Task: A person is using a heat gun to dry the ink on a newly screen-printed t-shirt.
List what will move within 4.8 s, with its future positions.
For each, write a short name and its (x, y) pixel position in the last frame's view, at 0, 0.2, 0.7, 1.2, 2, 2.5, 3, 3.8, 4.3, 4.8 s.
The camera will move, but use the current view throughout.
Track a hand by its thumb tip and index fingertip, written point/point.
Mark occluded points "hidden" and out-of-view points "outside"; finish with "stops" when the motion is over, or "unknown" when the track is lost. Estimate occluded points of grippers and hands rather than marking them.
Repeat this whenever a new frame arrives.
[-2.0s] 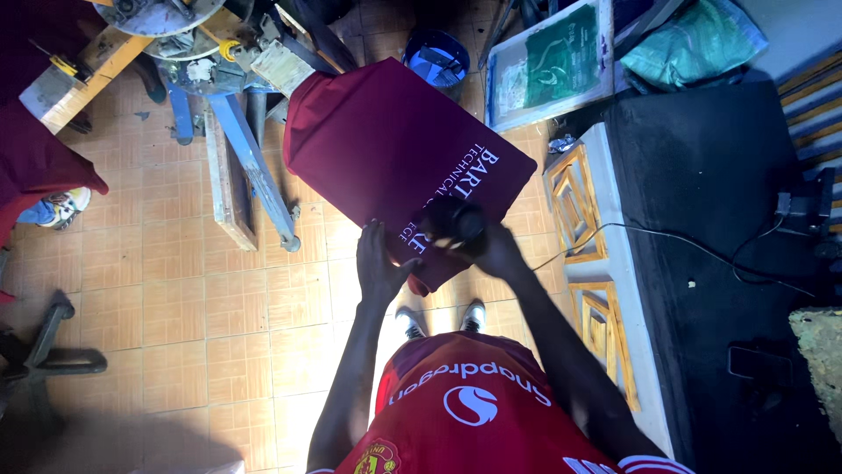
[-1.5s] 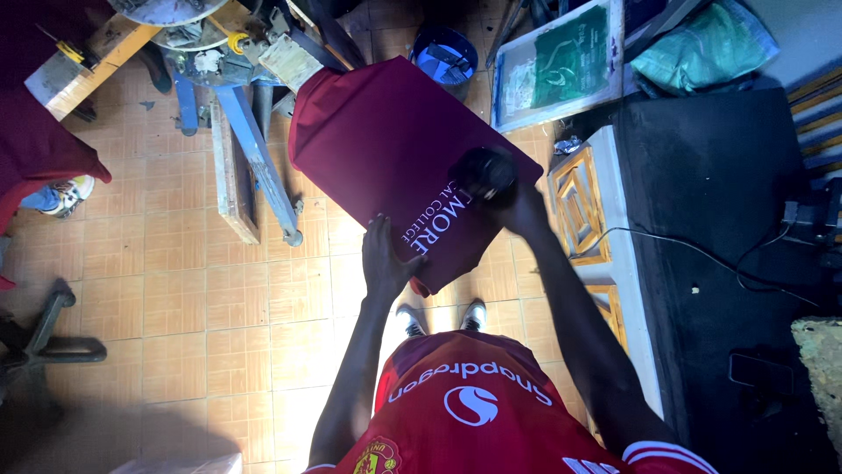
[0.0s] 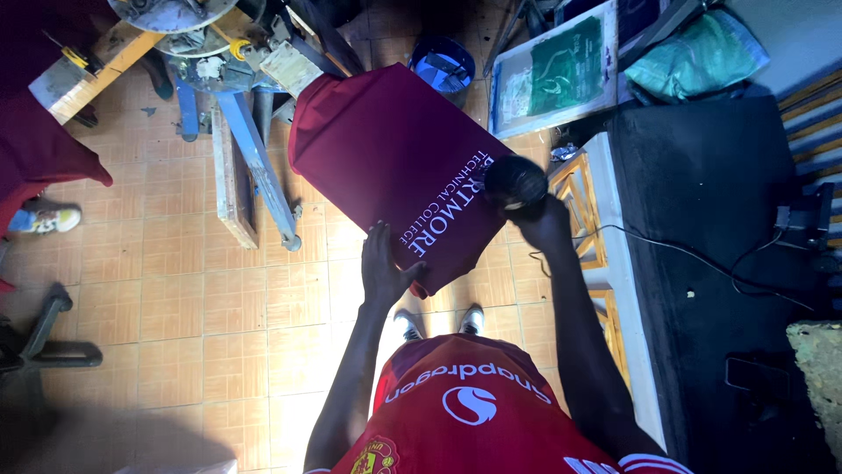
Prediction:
black hair dryer: (514, 184) (494, 211) (502, 204) (454, 252) (482, 186) (481, 184) (486, 225) (477, 234) (532, 223) (539, 182)
maroon printed t-shirt: (408, 171) (408, 171) (408, 171) (408, 171) (408, 171) (408, 171) (408, 171) (220, 278) (71, 266) (26, 177)
maroon printed t-shirt: hidden hidden hidden hidden hidden hidden hidden hidden (470, 76) (418, 157)
maroon printed t-shirt: (34, 158) (34, 158) (34, 158) (34, 158) (34, 158) (34, 158) (34, 158) (16, 99) hidden hidden
rotating screen-printing carousel: (179, 21) (179, 21) (179, 21) (179, 21) (179, 21) (179, 21) (179, 21) (193, 39) (200, 27) (194, 30)
left hand: (425, 263)/(387, 224) (427, 261)/(389, 222) (426, 262)/(386, 222) (429, 265)/(391, 221) (400, 260)/(379, 238) (405, 266)/(386, 251) (397, 267)/(381, 247) (392, 258)/(387, 246) (425, 247)/(413, 225) (436, 258)/(404, 225)
right hand: (506, 210)/(521, 204) (487, 237)/(500, 228) (489, 230)/(509, 224) (456, 276)/(469, 262) (470, 215)/(485, 215) (478, 220)/(494, 209) (483, 239)/(498, 237) (455, 274)/(476, 262) (497, 242)/(499, 243) (512, 206)/(521, 212)

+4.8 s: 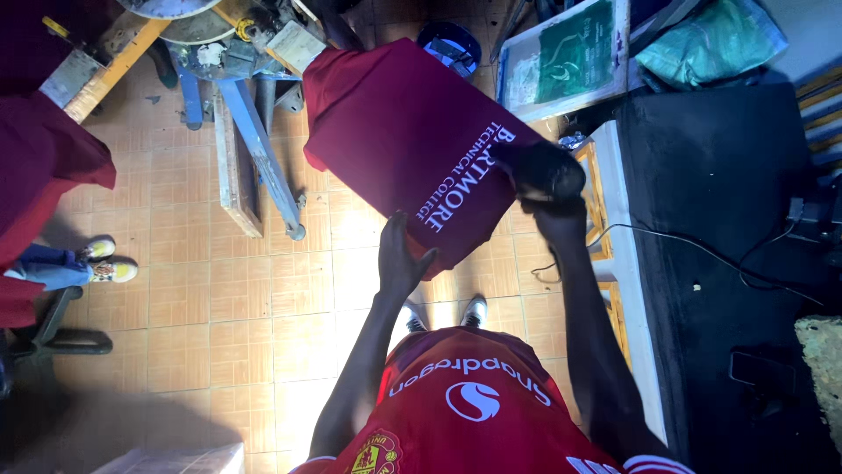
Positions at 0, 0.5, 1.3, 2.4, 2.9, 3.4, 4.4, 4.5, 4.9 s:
black hair dryer: (542, 171) (507, 152) (500, 141) (509, 170) (489, 196) (466, 216) (416, 252) (423, 240) (491, 164)
maroon printed t-shirt: (418, 145) (406, 155) (398, 171) stops
left hand: (437, 248)/(405, 214) (432, 256)/(394, 218) (409, 247)/(384, 226) (390, 250)/(374, 235) (388, 252)/(371, 238) (385, 252)/(372, 239) (371, 264)/(373, 253) (372, 264)/(374, 254) (381, 260)/(369, 242)
right hand: (513, 196)/(523, 202) (499, 191)/(513, 177) (494, 174)/(514, 160) (508, 191)/(521, 193) (488, 222)/(503, 214) (458, 243)/(482, 236) (418, 265)/(425, 257) (421, 258)/(436, 248) (485, 193)/(504, 187)

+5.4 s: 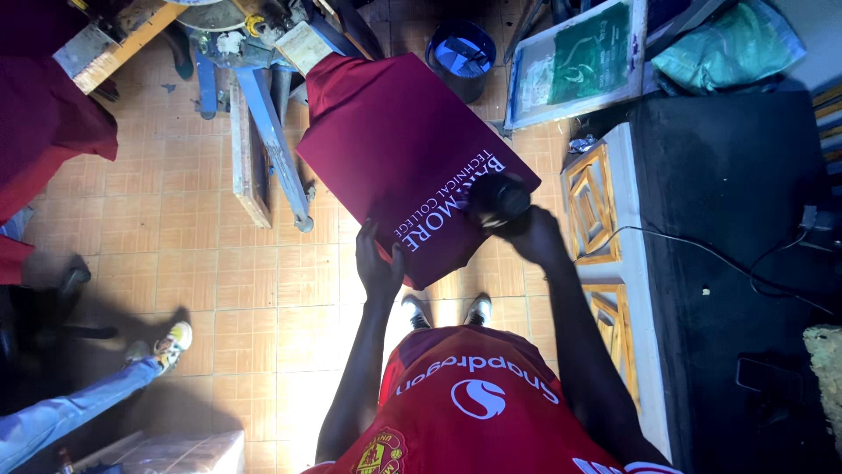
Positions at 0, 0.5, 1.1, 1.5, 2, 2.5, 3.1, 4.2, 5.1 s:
black hair dryer: (497, 201) (437, 238) (510, 192) (503, 210) (540, 216) (535, 213) (526, 174) (471, 206) (499, 202)
maroon printed t-shirt: (39, 132) (39, 132) (29, 113) (25, 60) hidden hidden hidden hidden hidden
maroon printed t-shirt: (412, 163) (412, 163) (379, 185) (254, 249) (101, 249) (54, 183) (41, 162) (53, 139) (53, 139)
maroon printed t-shirt: hidden hidden hidden hidden (512, 38) (462, 114) (437, 142) (422, 157) (422, 157)
left hand: (395, 245)/(377, 224) (388, 247)/(378, 228) (396, 256)/(383, 235) (402, 249)/(389, 231) (425, 243)/(414, 221) (467, 234)/(437, 198) (450, 245)/(421, 213) (426, 241)/(408, 222) (423, 243)/(394, 215)
right hand: (497, 222)/(507, 224) (447, 255)/(453, 246) (500, 209)/(520, 215) (471, 234)/(478, 231) (502, 241)/(511, 240) (500, 233)/(503, 237) (517, 206)/(532, 196) (457, 230)/(477, 225) (505, 214)/(507, 224)

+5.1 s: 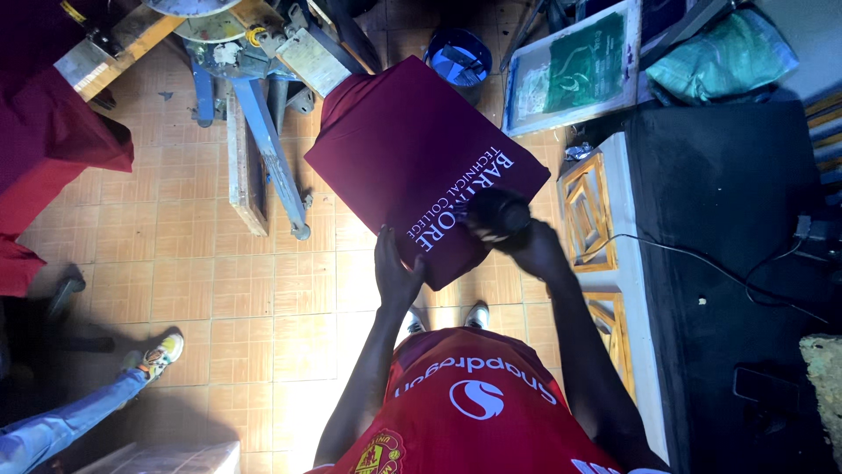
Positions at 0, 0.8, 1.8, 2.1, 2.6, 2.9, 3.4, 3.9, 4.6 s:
black hair dryer: (496, 216) (514, 149) (504, 171) (533, 174) (466, 246) (467, 221) (531, 192) (443, 252) (532, 186)
left hand: (420, 256)/(391, 228) (408, 259)/(388, 238) (404, 265)/(388, 243) (401, 264)/(380, 243) (402, 252)/(381, 231) (402, 253)/(391, 234) (397, 260)/(385, 241) (392, 257)/(382, 237) (404, 263)/(383, 242)
right hand: (502, 228)/(505, 238) (504, 180)/(519, 175) (494, 185)/(514, 189) (525, 185)/(538, 197) (463, 267)/(480, 257) (465, 244)/(480, 235) (505, 226)/(517, 219) (452, 276)/(459, 260) (519, 198)/(527, 203)

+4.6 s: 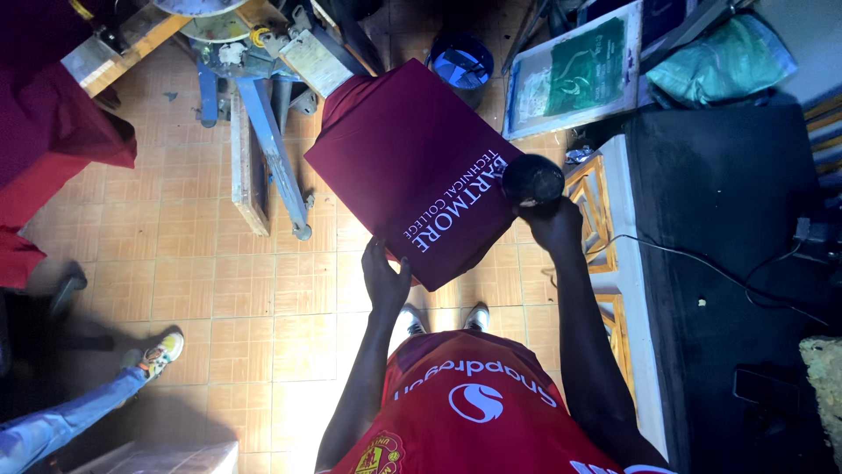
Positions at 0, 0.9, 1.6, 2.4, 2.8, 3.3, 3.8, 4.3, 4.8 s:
black hair dryer: (531, 183) (509, 228) (544, 222) (526, 144) (515, 185) (447, 232) (519, 147) (504, 165) (522, 166)
maroon printed t-shirt: (45, 150) (41, 60) hidden hidden hidden hidden hidden hidden hidden
maroon printed t-shirt: (421, 169) (234, 263) (57, 227) (45, 166) (43, 146) hidden hidden hidden hidden
maroon printed t-shirt: hidden hidden (475, 93) (419, 156) (422, 163) (414, 170) stops
left hand: (405, 259)/(384, 238) (421, 251)/(412, 230) (457, 244)/(443, 216) (444, 252)/(411, 215) (419, 236)/(396, 215) (390, 242)/(384, 222) (395, 246)/(384, 228) stops
right hand: (519, 195)/(527, 200) (472, 252)/(486, 249) (507, 245)/(516, 233) (515, 177)/(531, 167) (512, 216)/(519, 218) (442, 254)/(453, 240) (511, 169)/(525, 182) (499, 196)/(516, 190) (519, 191)/(534, 197)

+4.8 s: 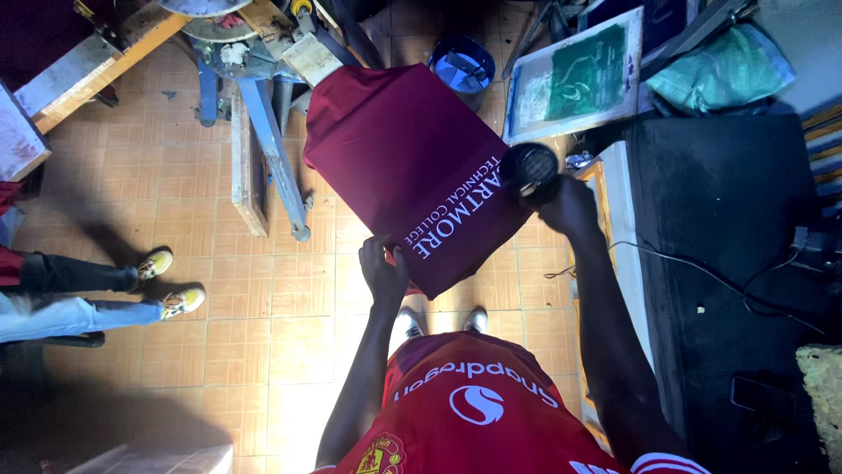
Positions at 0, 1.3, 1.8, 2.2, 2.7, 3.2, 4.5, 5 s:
black hair dryer: (529, 171) (473, 234) (451, 231) (514, 167) (476, 228) (503, 192) (532, 187) (462, 256)
left hand: (396, 247)/(392, 236) (397, 241)/(388, 226) (394, 243)/(390, 228) (398, 241)/(387, 225) (406, 250)/(380, 223) (405, 263)/(387, 240) (423, 277)/(380, 234) (386, 258)/(380, 253)
right hand: (526, 196)/(540, 202) (467, 261)/(486, 258) (450, 258)/(466, 241) (504, 195)/(527, 192) (466, 255)/(486, 244) (513, 218)/(521, 216) (523, 215)/(538, 209) (470, 283)/(479, 267)

